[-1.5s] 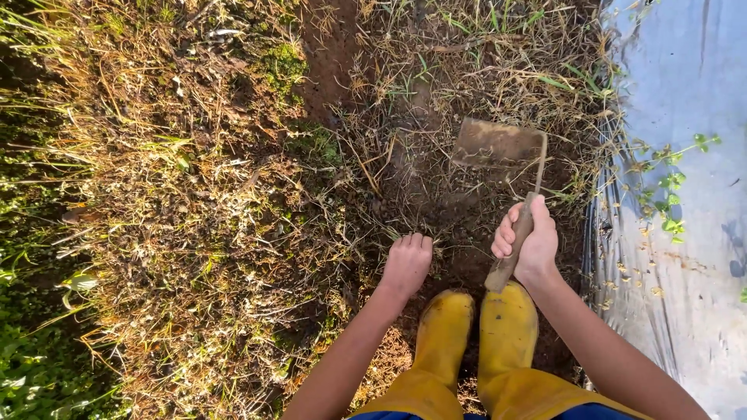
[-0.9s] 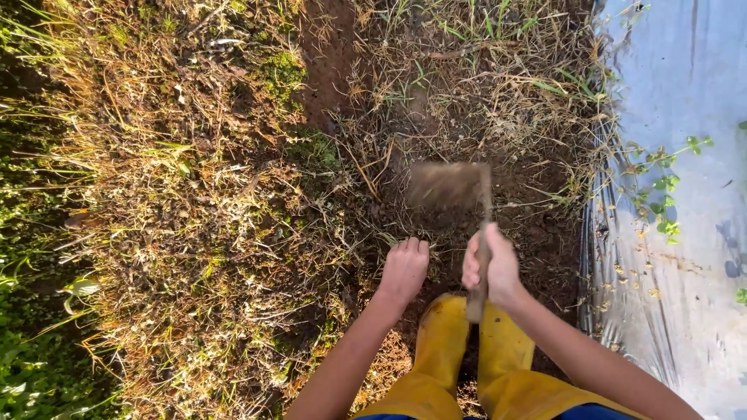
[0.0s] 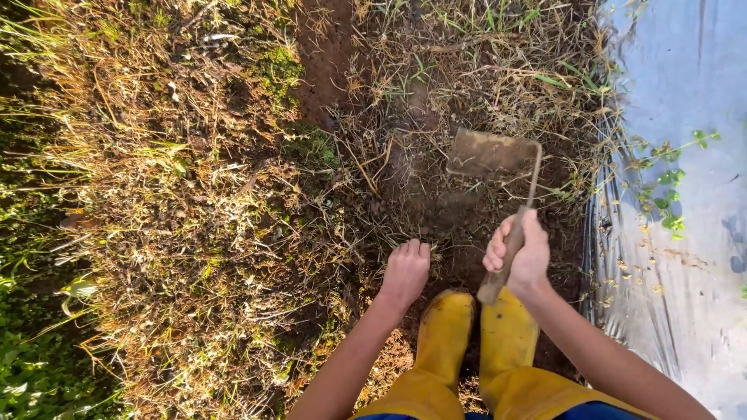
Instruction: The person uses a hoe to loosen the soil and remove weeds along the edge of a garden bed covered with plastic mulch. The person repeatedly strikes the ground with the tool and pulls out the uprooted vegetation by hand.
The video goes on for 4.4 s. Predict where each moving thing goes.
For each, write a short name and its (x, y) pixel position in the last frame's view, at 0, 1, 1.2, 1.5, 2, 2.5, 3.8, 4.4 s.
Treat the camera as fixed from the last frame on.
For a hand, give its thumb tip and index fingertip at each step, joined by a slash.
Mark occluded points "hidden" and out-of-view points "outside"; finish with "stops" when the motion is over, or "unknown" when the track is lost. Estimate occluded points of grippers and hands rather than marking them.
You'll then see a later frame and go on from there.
small hand hoe: (532, 192) (506, 204) (471, 235) (517, 200) (506, 211) (536, 195) (476, 187) (439, 205)
clump of uprooted weeds: hidden hidden hidden hidden (421, 242) (457, 231) (452, 253) (450, 252)
left hand: (424, 256)/(422, 256) (419, 262)/(418, 262) (419, 263)/(419, 263) (419, 263)/(418, 265) (421, 275)/(422, 275) (454, 243)/(452, 226) (485, 286)/(485, 289) (455, 289)/(472, 263)
right hand: (532, 210)/(505, 233) (508, 220)/(486, 244) (478, 245)/(470, 274) (520, 218)/(496, 242) (509, 225)/(491, 253) (541, 207)/(522, 238) (478, 206)/(480, 241) (448, 220)/(460, 239)

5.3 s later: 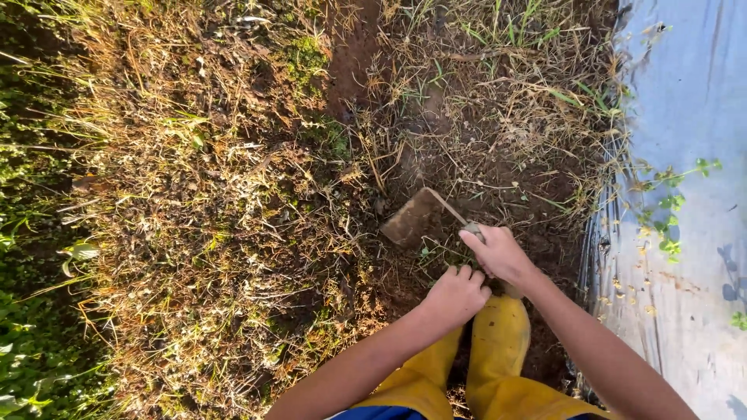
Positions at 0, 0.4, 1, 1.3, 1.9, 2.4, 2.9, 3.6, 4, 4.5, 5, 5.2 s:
small hand hoe: (456, 215) (484, 212) (524, 203) (488, 217) (481, 185) (473, 192) (453, 220) (453, 214) (430, 222) (429, 216) (436, 228) (437, 225)
clump of uprooted weeds: (453, 254) (467, 256) (476, 258) (471, 259) (465, 256) (458, 260) stops
left hand: (474, 292)/(475, 294) (484, 298)/(487, 299) (483, 297)/(488, 295) (474, 299)/(481, 295) (475, 291)/(476, 293) (457, 300)/(462, 296) (457, 301)/(460, 297) (384, 281)/(381, 290) (389, 289)/(388, 298) (409, 334)/(404, 321) (368, 274)/(365, 261) (367, 286)/(363, 275)
right hand: (464, 230)/(479, 253) (487, 229)/(497, 259) (518, 220)/(514, 251) (492, 235)/(505, 269) (476, 206)/(479, 242) (470, 214)/(467, 245) (456, 242)/(470, 273) (458, 236)/(459, 260) (442, 239)/(449, 264) (436, 239)/(455, 265) (436, 248)/(441, 273) (436, 246)/(439, 278)

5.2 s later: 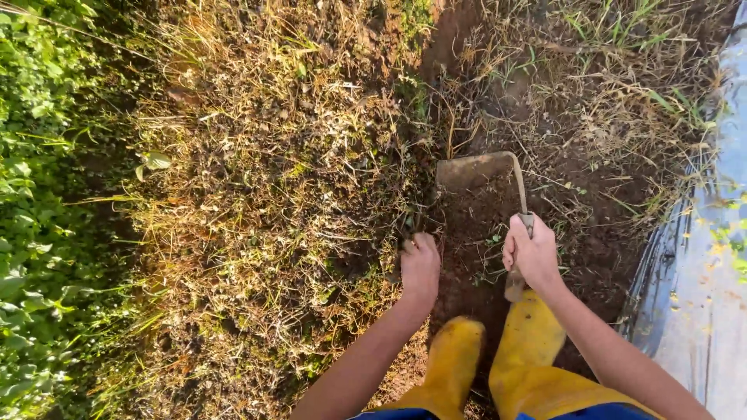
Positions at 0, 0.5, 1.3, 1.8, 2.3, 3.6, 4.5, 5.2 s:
small hand hoe: (522, 195) (514, 177) (478, 191) (475, 212) (487, 216) (556, 225) (567, 225) (604, 206)
clump of uprooted weeds: (493, 255) (493, 255) (493, 255) hidden hidden (554, 244) (534, 243) (554, 248)
left hand: (418, 250)/(418, 238) (427, 270)/(420, 261) (453, 281)/(452, 284) (458, 254)/(440, 237) (462, 259)/(463, 260) (514, 255)/(538, 242) (494, 244)/(510, 238) (506, 273)/(503, 248)
right hand: (514, 216)/(511, 247) (508, 196)/(503, 226) (484, 212)/(498, 234) (488, 229)/(500, 246) (497, 231)/(508, 248) (551, 245)/(555, 278) (561, 242)/(558, 277) (594, 215)/(587, 249)

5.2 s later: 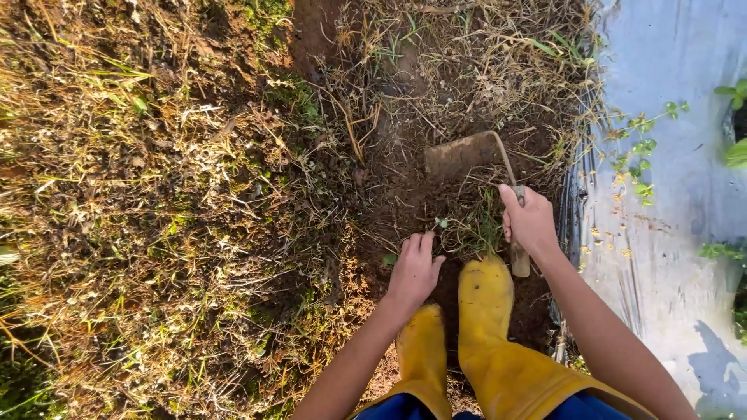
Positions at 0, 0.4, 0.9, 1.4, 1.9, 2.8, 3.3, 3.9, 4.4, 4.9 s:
small hand hoe: (510, 173) (548, 211) (464, 182) (560, 231) (477, 187) (503, 181) (472, 192) (428, 192) (429, 195) (428, 204)
clump of uprooted weeds: (476, 226) (490, 228) (495, 253) (528, 261) (516, 275) (505, 264) stops
left hand: (442, 258)/(433, 234) (471, 249)/(465, 229) (484, 266)/(487, 247) (509, 274)/(523, 264) (507, 286)/(517, 279) (476, 263)/(480, 258) (420, 259)/(407, 262) (374, 247)/(377, 257) (385, 260)/(380, 259) (397, 265)/(392, 270)
right hand: (504, 184)/(505, 220) (534, 224)/(533, 260) (463, 198)/(480, 223) (555, 250)/(553, 276) (482, 206)/(487, 232) (497, 196)/(504, 233) (467, 207)/(488, 245) (431, 214)/(452, 236) (428, 214)/(443, 241) (429, 223)/(446, 253)

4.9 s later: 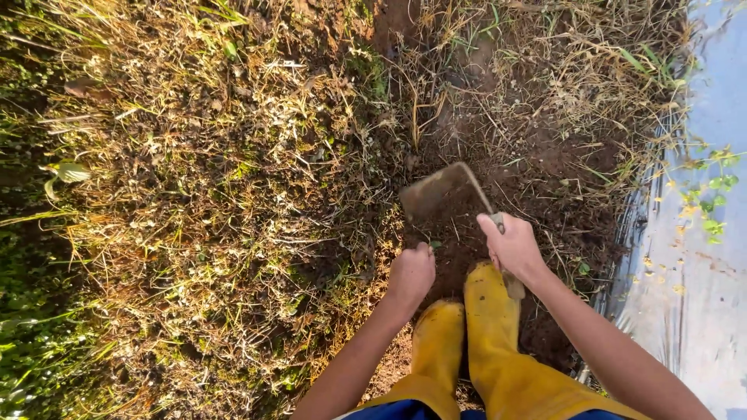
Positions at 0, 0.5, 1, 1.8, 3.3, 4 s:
small hand hoe: (483, 198) (505, 175) (566, 183) (638, 233) outside (660, 52)
left hand: (434, 256)/(426, 261) (435, 252)/(426, 247) (446, 241)/(437, 242) (541, 264)/(553, 259) (580, 190)/(583, 188) (482, 133)/(503, 110)
right hand: (481, 218)/(494, 250) (497, 193)/(491, 215) (557, 203)/(564, 240) (623, 255)/(630, 288) outside/(717, 158) (640, 72)/(612, 91)

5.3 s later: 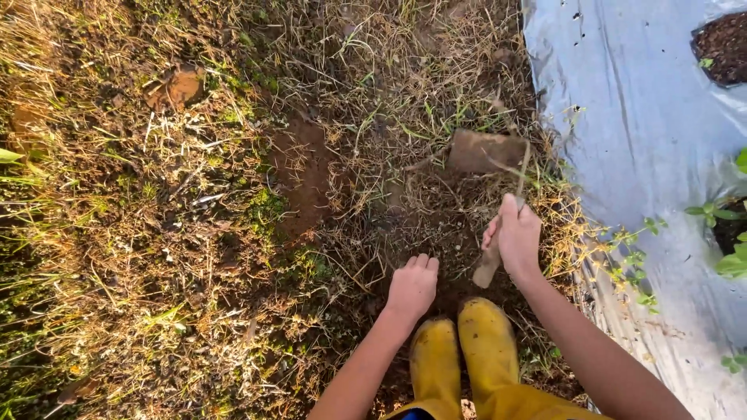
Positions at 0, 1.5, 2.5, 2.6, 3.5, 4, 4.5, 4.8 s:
small hand hoe: (521, 184) (513, 230) (495, 207) (488, 207) (458, 219) (472, 232) (468, 237) (437, 239)
left hand: (430, 273)/(430, 272) (428, 258)/(437, 252) (438, 266)/(441, 262) (436, 268)/(440, 264) (448, 282)/(447, 283) (426, 293)/(430, 275) (423, 288)/(427, 278) (448, 282)/(450, 288)
right hand: (506, 198)/(492, 218) (499, 250)/(490, 278) (493, 226)/(485, 250) (482, 226)/(474, 253) (462, 238)/(464, 266) (479, 254)/(489, 271) (476, 258)/(490, 278) (452, 253)/(468, 266)

